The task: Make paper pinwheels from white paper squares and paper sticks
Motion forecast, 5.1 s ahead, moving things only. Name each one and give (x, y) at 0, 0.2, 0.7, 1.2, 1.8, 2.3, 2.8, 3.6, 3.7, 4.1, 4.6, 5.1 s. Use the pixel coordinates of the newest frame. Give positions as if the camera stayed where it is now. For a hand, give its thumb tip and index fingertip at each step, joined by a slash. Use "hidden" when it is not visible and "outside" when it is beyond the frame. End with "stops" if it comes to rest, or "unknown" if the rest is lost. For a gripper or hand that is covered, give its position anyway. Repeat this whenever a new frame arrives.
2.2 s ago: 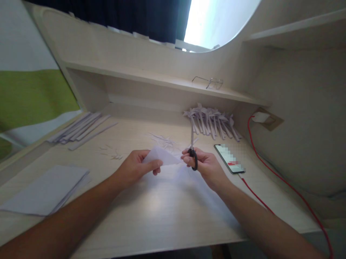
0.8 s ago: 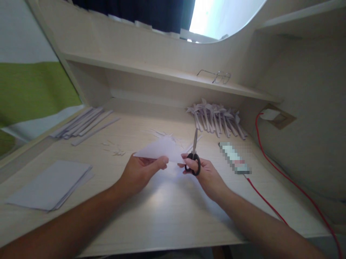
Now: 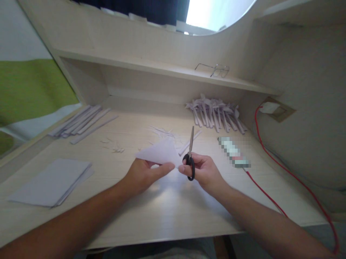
white paper square: (161, 153) (161, 152) (160, 152) (151, 141) (148, 139) (147, 140) (146, 141) (144, 141) (144, 141) (150, 144) (152, 145) (153, 147)
black-handled scissors: (190, 155) (189, 155) (190, 155) (185, 159) (180, 170) stops
left hand: (174, 165)/(173, 161) (174, 165)/(174, 163) (174, 165)/(173, 163) (166, 153)/(163, 162) (164, 153)/(160, 162) (165, 153)/(160, 158) (163, 152)/(158, 159) (158, 147)/(158, 158) (158, 147)/(158, 159) (164, 151)/(162, 163) (164, 153)/(162, 165) (167, 155)/(164, 168)
right hand: (178, 168)/(184, 170) (178, 168)/(183, 171) (178, 169)/(182, 172) (179, 176)/(181, 172) (173, 185)/(179, 187) (173, 185)/(179, 186) (173, 186)/(183, 188) (172, 184)/(186, 189) (172, 184)/(185, 189) stops

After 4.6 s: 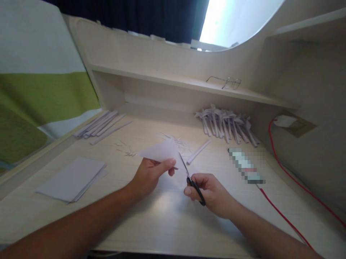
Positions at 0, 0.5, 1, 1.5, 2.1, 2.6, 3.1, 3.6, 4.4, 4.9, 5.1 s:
white paper square: (165, 152) (166, 154) (168, 152) (169, 152) (171, 154) (173, 156) (170, 158) (175, 160) (173, 161) (186, 186) (185, 186)
black-handled scissors: (190, 178) (189, 178) (190, 177) (190, 176) (191, 176) (193, 176) (191, 177) (195, 177) (203, 165) (206, 167) (206, 167)
left hand: (176, 160)/(173, 173) (179, 163)/(175, 176) (175, 157)/(171, 174) (175, 158)/(171, 173) (175, 160)/(171, 174) (176, 162)/(172, 176) (178, 164)/(174, 175) (180, 165)/(174, 178) (180, 169)/(176, 178) (182, 168)/(177, 181) (179, 163)/(174, 179)
right hand: (182, 191)/(192, 197) (182, 191)/(193, 198) (182, 190)/(193, 197) (183, 189)/(193, 197) (183, 189)/(193, 197) (183, 188)/(193, 197) (183, 189)/(193, 197) (183, 188)/(193, 196) (191, 175)/(195, 177) (191, 178)/(196, 180) (191, 180)/(199, 185)

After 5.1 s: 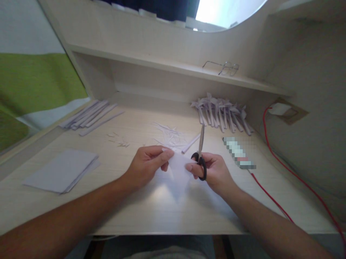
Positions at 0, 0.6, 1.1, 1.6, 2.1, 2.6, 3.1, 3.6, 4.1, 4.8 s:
white paper square: (179, 173) (175, 168) (165, 159) (166, 159) (165, 159) (165, 159) (165, 159) (167, 160) (168, 163) (170, 166)
black-handled scissors: (200, 154) (195, 157) (186, 168) stops
left hand: (173, 151)/(168, 166) (177, 156)/(167, 169) (165, 145)/(161, 157) (166, 145)/(163, 156) (166, 144)/(162, 157) (168, 144)/(161, 157) (168, 145)/(162, 158) (170, 147)/(165, 159) (173, 150)/(162, 163) (174, 153)/(163, 167)
right hand: (185, 167)/(193, 172) (179, 168)/(186, 174) (176, 182)/(185, 184) (175, 183)/(187, 185) (174, 181)/(188, 187) (174, 181)/(188, 187) (174, 182)/(184, 184) (173, 183)/(183, 184) (174, 181)/(185, 184) (176, 180)/(185, 183)

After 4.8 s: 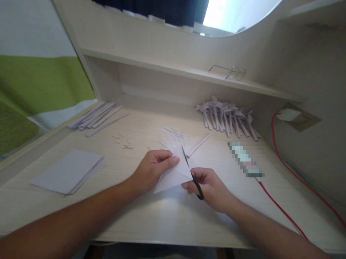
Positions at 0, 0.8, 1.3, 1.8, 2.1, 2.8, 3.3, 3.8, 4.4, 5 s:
white paper square: (176, 172) (177, 173) (178, 177) (180, 168) (186, 162) (193, 211) (186, 207) (179, 201) (170, 187) (185, 163)
black-handled scissors: (191, 172) (191, 172) (191, 166) (220, 163) (219, 164) (221, 167) stops
left hand: (181, 159)/(169, 172) (182, 163)/(172, 174) (185, 167)/(172, 176) (182, 158)/(171, 170) (186, 167)/(180, 172) (174, 233)/(165, 202) (171, 213)/(163, 201) (162, 192)/(160, 188) (153, 185)/(150, 188) (163, 169)/(161, 170)
right hand: (182, 187)/(190, 190) (184, 189)/(187, 189) (188, 180)/(191, 185) (226, 172)/(232, 177) (218, 172)/(216, 167) (212, 237)/(211, 237) (203, 213)/(199, 192) (195, 196)/(189, 197) (186, 205)/(184, 179) (195, 189)/(202, 157)

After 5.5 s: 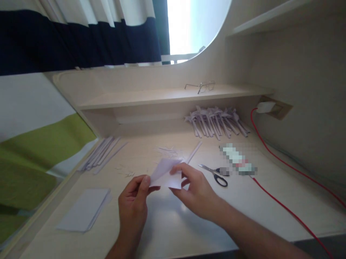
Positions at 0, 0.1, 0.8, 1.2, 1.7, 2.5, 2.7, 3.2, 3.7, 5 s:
white paper square: (167, 174) (167, 170) (169, 178) (164, 191) (162, 191) (171, 190) (168, 186) (165, 187) (158, 176) (169, 168)
left hand: (149, 178)/(151, 180) (151, 177)/(153, 178) (167, 177)/(166, 176) (156, 183)/(157, 181) (153, 186)/(156, 184) (164, 181)/(163, 190) (162, 175)/(160, 183) (160, 177)/(160, 175) (154, 169)/(151, 167) (169, 163)/(168, 164)
right hand: (174, 186)/(171, 175) (176, 185)/(170, 172) (171, 179)/(171, 172) (172, 187)/(166, 183) (171, 196)/(163, 187) (172, 183)/(175, 189) (174, 181)/(176, 187) (170, 179)/(173, 188) (206, 170)/(206, 172) (221, 181)/(221, 179)

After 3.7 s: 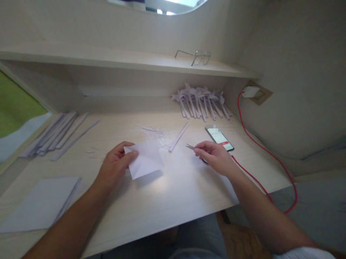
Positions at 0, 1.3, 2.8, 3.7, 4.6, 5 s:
white paper square: (144, 158) (158, 150) (164, 150) (143, 137) stops
black-handled scissors: (200, 152) (202, 151) (183, 141) (169, 171) stops
left hand: (140, 152)/(136, 150) (158, 145)/(156, 146) (163, 150)/(161, 160) (139, 138)/(138, 151) (145, 143)/(140, 161) (145, 144)/(141, 161)
right hand: (196, 151)/(195, 153) (207, 160)/(206, 158) (173, 147)/(182, 146) (158, 187)/(168, 178) (158, 181)/(171, 176) (158, 182)/(172, 176)

